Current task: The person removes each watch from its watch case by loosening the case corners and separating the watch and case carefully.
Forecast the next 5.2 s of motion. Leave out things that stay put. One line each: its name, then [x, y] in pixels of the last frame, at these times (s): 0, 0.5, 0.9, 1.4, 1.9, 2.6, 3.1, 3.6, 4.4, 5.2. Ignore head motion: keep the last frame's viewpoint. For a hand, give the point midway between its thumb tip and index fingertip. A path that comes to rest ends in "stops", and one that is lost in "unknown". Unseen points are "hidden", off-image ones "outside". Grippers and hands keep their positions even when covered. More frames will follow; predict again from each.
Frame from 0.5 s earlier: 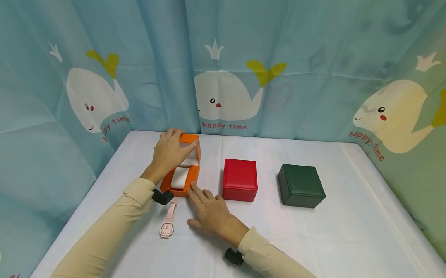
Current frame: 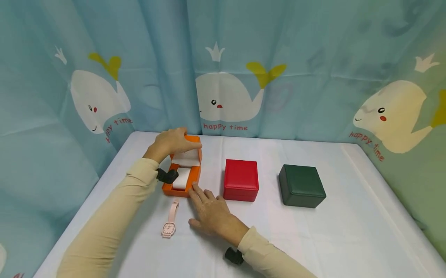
left hand: [193, 139] [191, 143] [190, 151] [190, 154] [191, 154] [190, 155] [190, 158] [190, 163] [190, 172] [189, 178]
right hand: [189, 207] [188, 207] [188, 207] [189, 208] [190, 207] [191, 204] [191, 204] [190, 204] [194, 212] [196, 218]

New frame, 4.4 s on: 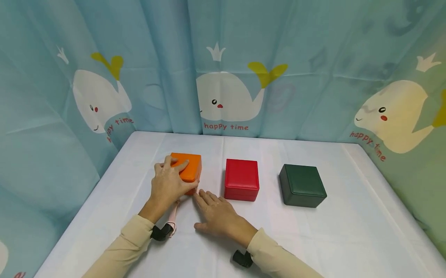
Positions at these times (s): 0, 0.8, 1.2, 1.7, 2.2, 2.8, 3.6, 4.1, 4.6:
left hand: [191, 171] [189, 177] [190, 177] [190, 177] [190, 177] [216, 181] [231, 185] [233, 186] [236, 192]
right hand: [195, 212] [197, 217] [197, 217] [197, 217] [199, 218] [236, 195] [241, 177] [240, 178] unknown

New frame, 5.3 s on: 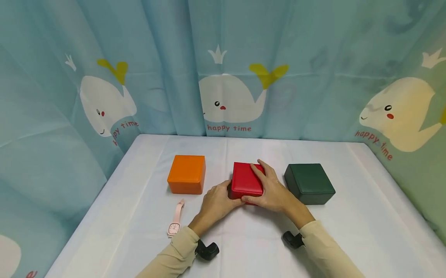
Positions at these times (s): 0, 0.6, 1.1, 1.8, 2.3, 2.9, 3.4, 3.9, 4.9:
red watch box: [248, 182] [246, 182] [246, 181] [245, 181] [245, 180] [246, 176] [247, 172] stops
right hand: [247, 181] [245, 179] [244, 175] [245, 170] [246, 165] [248, 155] [250, 149] [263, 147] [244, 179]

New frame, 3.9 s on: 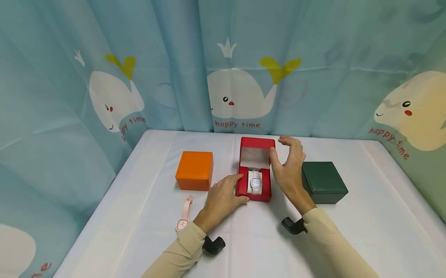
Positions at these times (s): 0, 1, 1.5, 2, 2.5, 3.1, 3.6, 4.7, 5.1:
white wristwatch: [256, 183] [256, 183] [256, 184] [257, 182] [261, 177] [257, 194] [254, 202] [256, 208] [256, 210]
white watch cushion: [254, 182] [254, 182] [254, 181] [255, 179] [258, 175] [255, 189] [252, 200] [252, 208] [252, 210]
left hand: [245, 187] [245, 189] [245, 188] [243, 180] [246, 176] [250, 186] [248, 194] [249, 203] [249, 206]
right hand: [273, 145] [253, 177] [252, 179] [254, 178] [259, 175] [255, 189] [250, 202] [249, 210] [246, 212]

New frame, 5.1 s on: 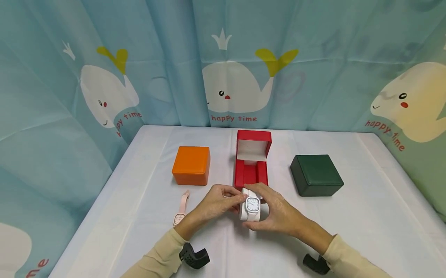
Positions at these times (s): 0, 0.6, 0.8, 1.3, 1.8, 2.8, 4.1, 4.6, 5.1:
white wristwatch: [253, 205] [253, 205] [252, 205] [250, 211] [249, 211] [250, 213] [253, 223] [249, 221] [249, 220]
white watch cushion: [249, 205] [246, 204] [246, 204] [244, 208] [243, 208] [239, 209] [230, 200] stops
left hand: [245, 201] [243, 200] [242, 200] [242, 203] [240, 203] [237, 204] [226, 194] stops
right hand: [243, 206] [243, 206] [243, 206] [246, 200] [247, 202] [248, 203] [251, 212] stops

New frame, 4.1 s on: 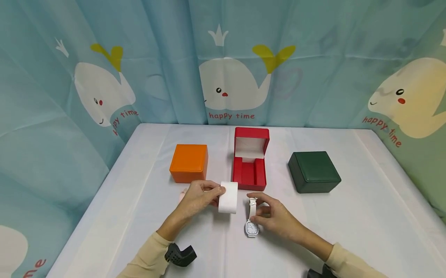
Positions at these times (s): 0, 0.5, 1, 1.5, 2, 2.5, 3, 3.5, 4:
white watch cushion: [228, 198] [228, 197] [228, 195] [229, 193] [235, 187] [241, 178] [247, 170] [252, 167] [250, 168]
left hand: [224, 192] [224, 191] [224, 190] [225, 187] [229, 181] [236, 171] [241, 162] [247, 160] [246, 160]
right hand: [249, 210] [246, 207] [247, 207] [247, 206] [255, 196] [263, 182] stops

